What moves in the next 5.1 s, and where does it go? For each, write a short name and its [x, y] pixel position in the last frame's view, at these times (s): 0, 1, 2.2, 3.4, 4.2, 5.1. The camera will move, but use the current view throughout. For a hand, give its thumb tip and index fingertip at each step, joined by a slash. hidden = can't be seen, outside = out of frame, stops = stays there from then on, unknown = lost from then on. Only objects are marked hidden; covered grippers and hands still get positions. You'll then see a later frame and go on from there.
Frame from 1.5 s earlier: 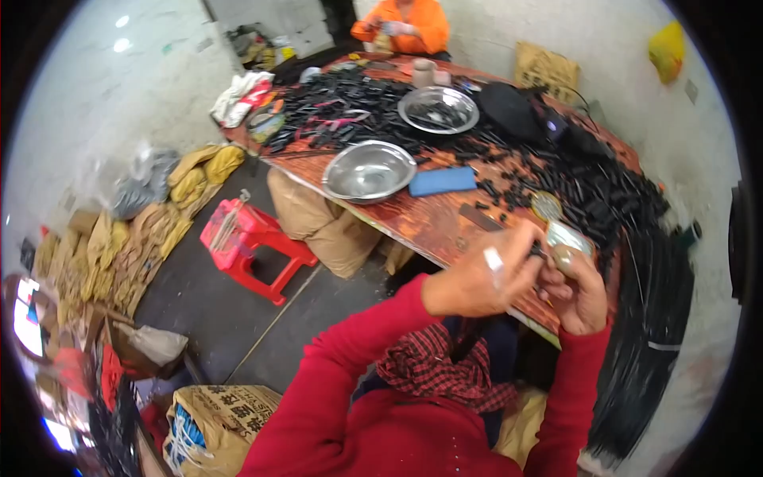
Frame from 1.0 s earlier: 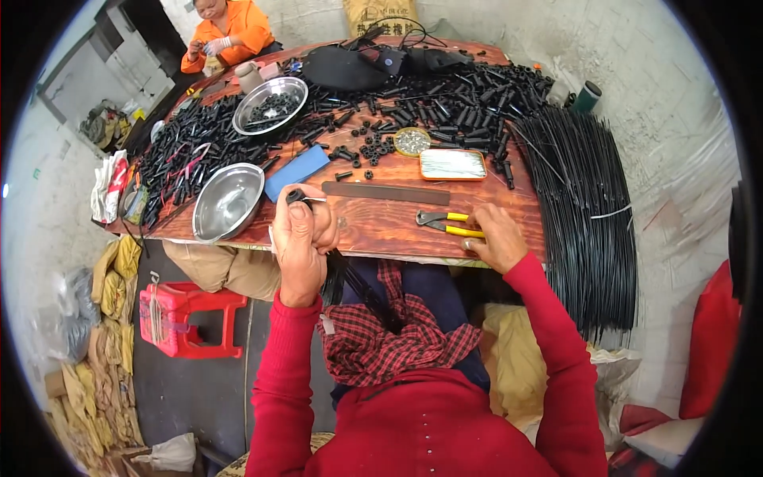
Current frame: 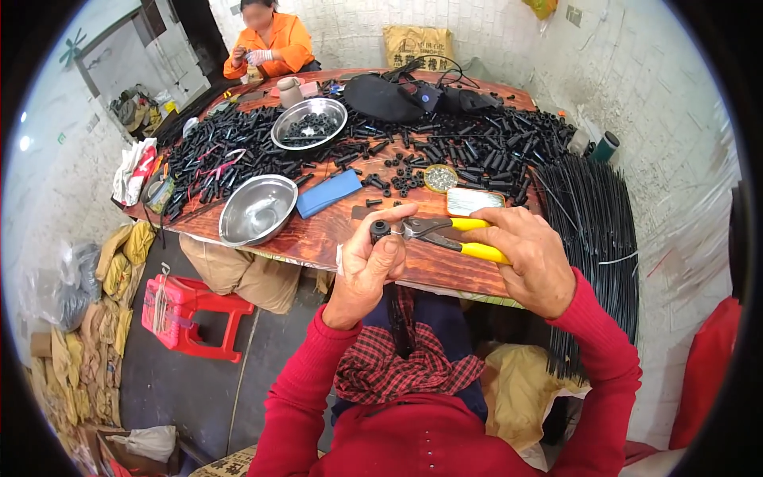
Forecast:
yellow-handled cutting pliers: [451, 234] [463, 269] [463, 273] [433, 289] [452, 172] [443, 173]
bundle of black ribs with plastic cap: [397, 304] [403, 304] [407, 312] [389, 305] [359, 288] [349, 288]
left hand: [396, 240]/[408, 205] [400, 245]/[419, 222] [409, 249]/[428, 224] [356, 237]/[394, 207] [371, 198]/[389, 191] [355, 192]/[382, 192]
right hand: [501, 256]/[476, 233] [481, 292]/[484, 298] [486, 306]/[475, 313] [453, 308]/[440, 308] [458, 179]/[459, 166] [451, 177]/[450, 168]

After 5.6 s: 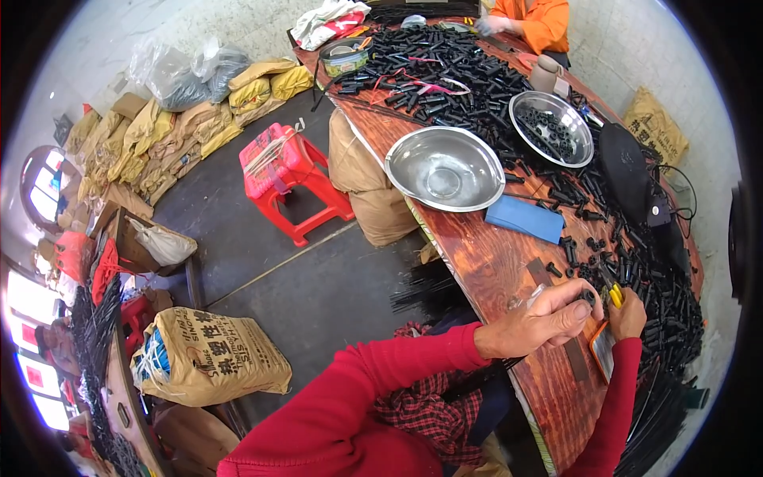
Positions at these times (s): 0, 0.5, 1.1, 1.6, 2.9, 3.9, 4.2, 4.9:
yellow-handled cutting pliers: [615, 292] [615, 293] [653, 331] [594, 416] [617, 405] [626, 404] [627, 404] [623, 383]
bundle of black ribs with plastic cap: [486, 374] [508, 369] [544, 397] [503, 444] [514, 458] [518, 451] [518, 447] [516, 439]
left hand: [588, 305]/[596, 315] [586, 309]/[592, 309] [592, 347]/[597, 346] [580, 411]/[584, 403] [580, 419]/[605, 392] [586, 410]/[610, 383] unknown
right hand: [616, 302]/[622, 293] [614, 303]/[621, 295] [638, 347]/[624, 338] [580, 421]/[600, 413] [586, 416]/[597, 393] [598, 411]/[600, 387] [598, 411]/[597, 388] [597, 391]/[598, 378]

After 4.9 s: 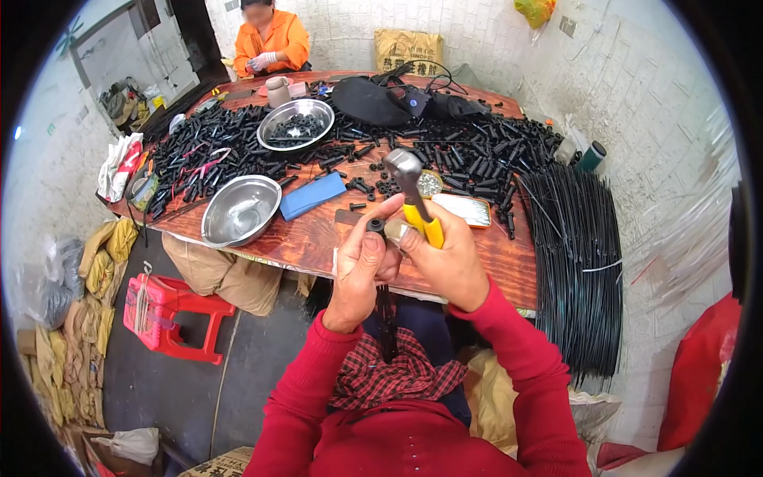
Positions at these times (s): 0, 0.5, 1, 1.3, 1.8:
yellow-handled cutting pliers: [415, 203] [440, 252] [432, 248] stops
left hand: [372, 231]/[393, 201] [363, 235]/[395, 205] [365, 236]/[403, 218] stops
right hand: [398, 225]/[393, 219] [445, 273]/[447, 278] [442, 268]/[444, 276] [445, 267]/[448, 276] [445, 264]/[449, 270]

